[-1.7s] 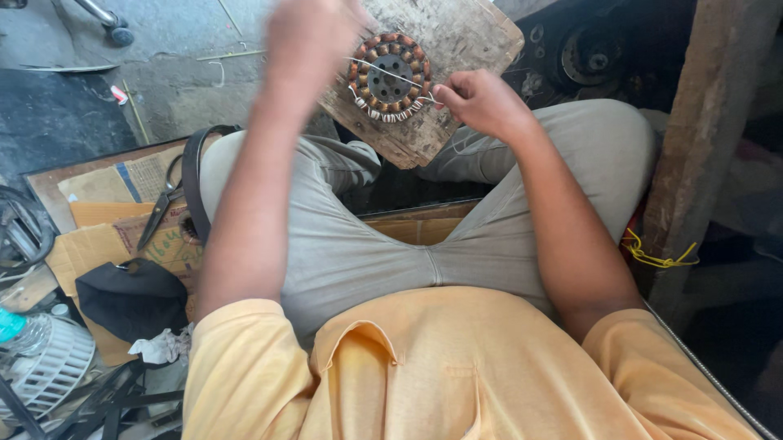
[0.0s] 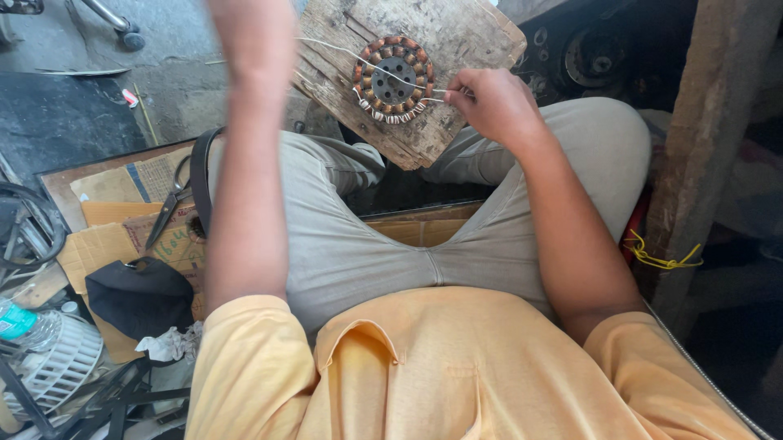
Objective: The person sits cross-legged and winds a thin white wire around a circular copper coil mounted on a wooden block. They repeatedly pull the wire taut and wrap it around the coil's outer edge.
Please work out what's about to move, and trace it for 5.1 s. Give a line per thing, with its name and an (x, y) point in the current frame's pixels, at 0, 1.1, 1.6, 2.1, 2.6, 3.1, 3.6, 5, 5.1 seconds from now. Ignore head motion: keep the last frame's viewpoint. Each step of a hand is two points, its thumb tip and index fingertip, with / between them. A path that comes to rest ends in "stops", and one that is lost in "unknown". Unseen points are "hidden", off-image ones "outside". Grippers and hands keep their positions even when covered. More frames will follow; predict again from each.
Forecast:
thin white wire: (367, 62) (347, 48) (363, 64) (417, 88) (418, 89) (386, 96) (413, 83) (448, 48) (472, 39)
right hand: (448, 96)/(453, 95) (441, 104)/(450, 102) (439, 104)/(449, 97) (436, 106)/(443, 105) (441, 101)/(449, 96) (440, 104)/(444, 98) (416, 106)/(409, 98) (475, 50)/(469, 57) (533, 30)/(529, 29)

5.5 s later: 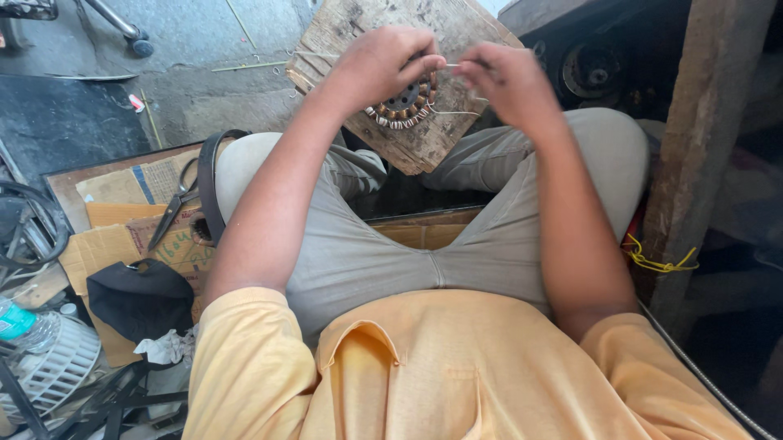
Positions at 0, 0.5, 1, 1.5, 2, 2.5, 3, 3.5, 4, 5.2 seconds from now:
thin white wire: (453, 66) (454, 60) (465, 60) (476, 62) (464, 57) (435, 76) (441, 75) (440, 71) (440, 107) (435, 103)
left hand: (440, 62)/(422, 58) (438, 67)/(419, 64) (432, 55)/(410, 56) (430, 58)/(413, 60) (425, 64)/(412, 66) (427, 67)/(428, 77) (439, 68)/(424, 80) (439, 54)/(420, 59) (418, 89)/(416, 74) (418, 127)/(387, 44)
right hand: (472, 60)/(471, 58) (472, 66)/(476, 67) (502, 83)/(494, 73) (518, 69)/(510, 61) (499, 56)/(493, 62) (443, 81)/(443, 64) (448, 74)/(446, 71) (446, 74)/(447, 66) (453, 108)/(453, 98) (444, 109)/(443, 100)

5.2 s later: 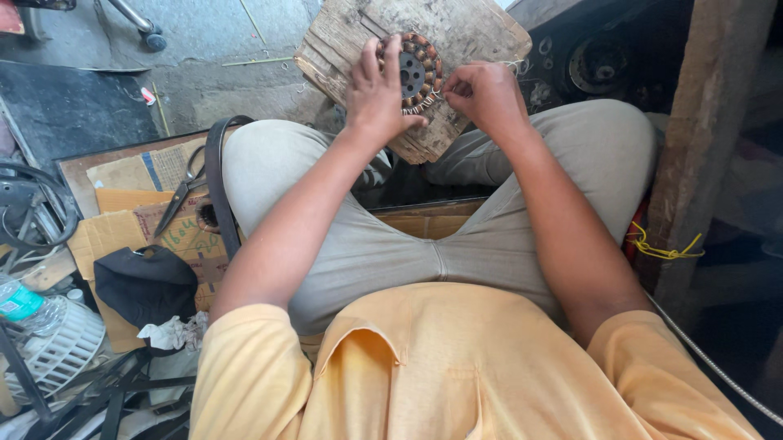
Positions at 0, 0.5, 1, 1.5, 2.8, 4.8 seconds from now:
round copper-wound stator coil: (405, 73) (411, 56) stops
thin white wire: (440, 92) (441, 88) (437, 89) (436, 87) (394, 75) (381, 65)
left hand: (422, 116)/(394, 31) (412, 103)/(415, 5) (410, 98)/(419, 13) (420, 79)/(423, 64) unknown

